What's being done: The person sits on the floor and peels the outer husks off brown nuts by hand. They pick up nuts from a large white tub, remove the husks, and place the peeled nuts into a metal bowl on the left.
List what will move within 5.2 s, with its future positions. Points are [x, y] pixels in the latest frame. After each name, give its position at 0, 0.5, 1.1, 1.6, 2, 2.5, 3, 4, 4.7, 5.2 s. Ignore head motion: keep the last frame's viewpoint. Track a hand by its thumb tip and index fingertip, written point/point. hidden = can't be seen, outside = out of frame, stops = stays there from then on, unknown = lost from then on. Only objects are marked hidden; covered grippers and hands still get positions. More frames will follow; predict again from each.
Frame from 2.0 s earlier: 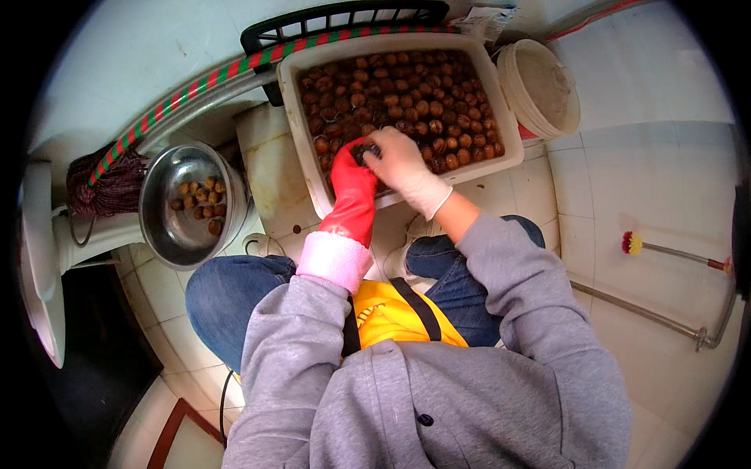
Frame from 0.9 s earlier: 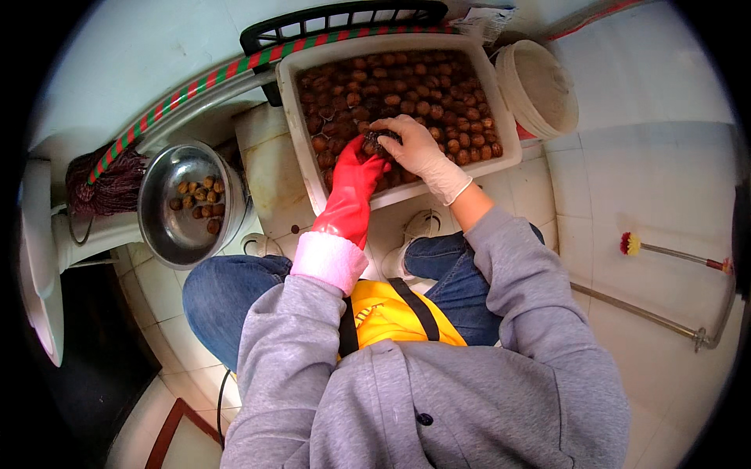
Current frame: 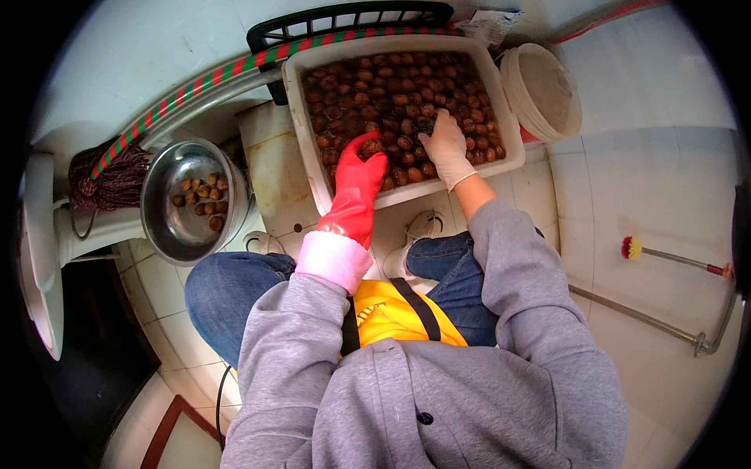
dark steel wool scrubber: [426, 125] [402, 130] [420, 127] [418, 141] [397, 135] [409, 131] [381, 137] [408, 144] [398, 136] [412, 127]
brown walnut: [371, 148] [389, 154] [375, 148] [368, 149] [384, 156] [378, 151] [366, 154] [371, 150] [385, 155] [363, 155]
left hand: [381, 156]/[374, 135] [397, 163]/[389, 145] [388, 157]/[384, 133] [389, 155]/[378, 136] [396, 158]/[389, 142] [394, 157]/[383, 135] [378, 151]/[364, 136] [387, 151]/[375, 135] [393, 159]/[381, 146] [389, 151]/[375, 142]
right hand: [420, 137]/[435, 118] [398, 142]/[402, 127] [416, 136]/[424, 118] [412, 143]/[418, 129] [392, 140]/[390, 131] [406, 134]/[408, 125] [382, 146]/[382, 130] [416, 151]/[416, 132] [392, 143]/[395, 130] [422, 138]/[427, 125]

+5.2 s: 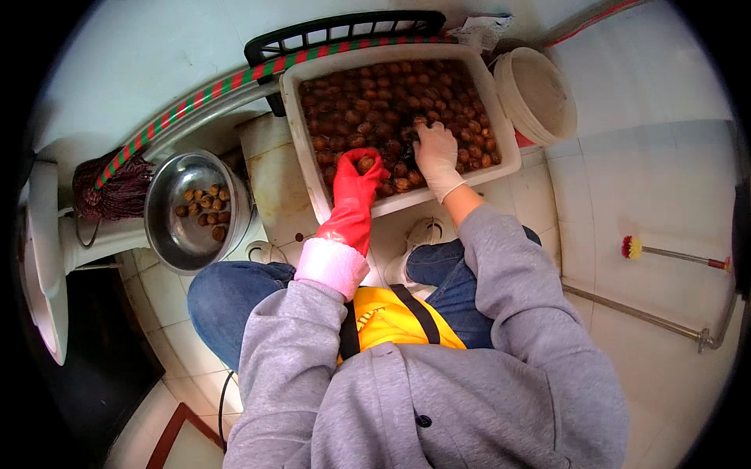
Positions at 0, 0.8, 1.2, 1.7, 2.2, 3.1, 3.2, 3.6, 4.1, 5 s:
dark steel wool scrubber: [412, 136] [398, 144] [406, 139] [370, 158] [406, 138] [382, 160] [387, 145] [436, 121] [443, 112] [428, 114]
brown walnut: [365, 164] [376, 158] [367, 165] [359, 168] [372, 157] [374, 160] [374, 160] hidden hidden [324, 109]
left hand: [390, 160]/[377, 151] [390, 163]/[376, 143] [385, 162]/[372, 150] [383, 168]/[376, 158] [389, 158]/[377, 140] [385, 162]/[375, 149] [389, 161]/[378, 146] [379, 161]/[370, 139] [390, 135]/[388, 126] [312, 88]/[332, 100]
right hand: [422, 147]/[427, 134] [392, 149]/[397, 135] [410, 146]/[413, 127] [382, 159]/[380, 145] [401, 143]/[404, 128] [383, 154]/[382, 140] [393, 146]/[393, 132] [438, 128]/[442, 110] [444, 119]/[449, 103] [424, 118]/[428, 100]

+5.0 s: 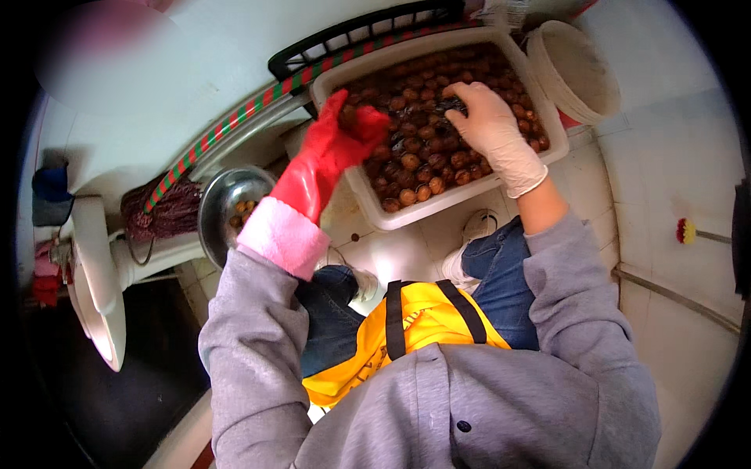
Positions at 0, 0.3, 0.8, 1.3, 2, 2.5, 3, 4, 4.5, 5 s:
dark steel wool scrubber: [454, 106] [458, 109] [453, 108] [454, 111] [452, 125] [400, 164] [431, 138] [455, 135] [404, 154] [411, 138]
brown walnut: hidden hidden hidden hidden [391, 167] [397, 163] [403, 160] [406, 161] [404, 164] [403, 167]
left hand: [331, 98]/[355, 106] [257, 200]/[245, 199] [320, 140]/[313, 136] [414, 173]/[410, 152] [379, 159]/[393, 145] [402, 163]/[406, 150] [383, 159]/[394, 145] [380, 154]/[402, 142] [401, 161]/[406, 148] [387, 156]/[397, 145]
right hand: [451, 111]/[451, 91] [457, 113]/[457, 92] [448, 114]/[451, 91] [451, 117]/[455, 97] [448, 141]/[458, 118] [407, 163]/[405, 152] [429, 145]/[426, 140] [451, 140]/[453, 128] [401, 153]/[402, 150] [420, 141]/[422, 134]

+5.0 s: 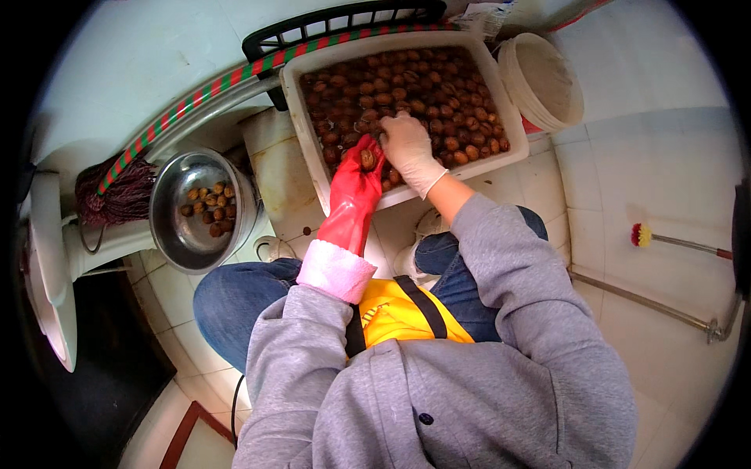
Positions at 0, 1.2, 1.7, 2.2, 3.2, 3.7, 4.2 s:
dark steel wool scrubber: [380, 130] [377, 157] [409, 129] [411, 133] [396, 133] [384, 147] [422, 131]
left hand: [354, 146]/[364, 136] [385, 157]/[371, 143] [382, 145]/[372, 129] [392, 152]/[379, 133] [384, 155]/[371, 137] [386, 160]/[376, 139] [388, 150]/[375, 134]
right hand: [388, 134]/[391, 128] [379, 154]/[376, 142] [403, 136]/[407, 120] [413, 138]/[414, 129] [392, 142]/[393, 130] [386, 147]/[385, 144] [422, 135]/[425, 125]

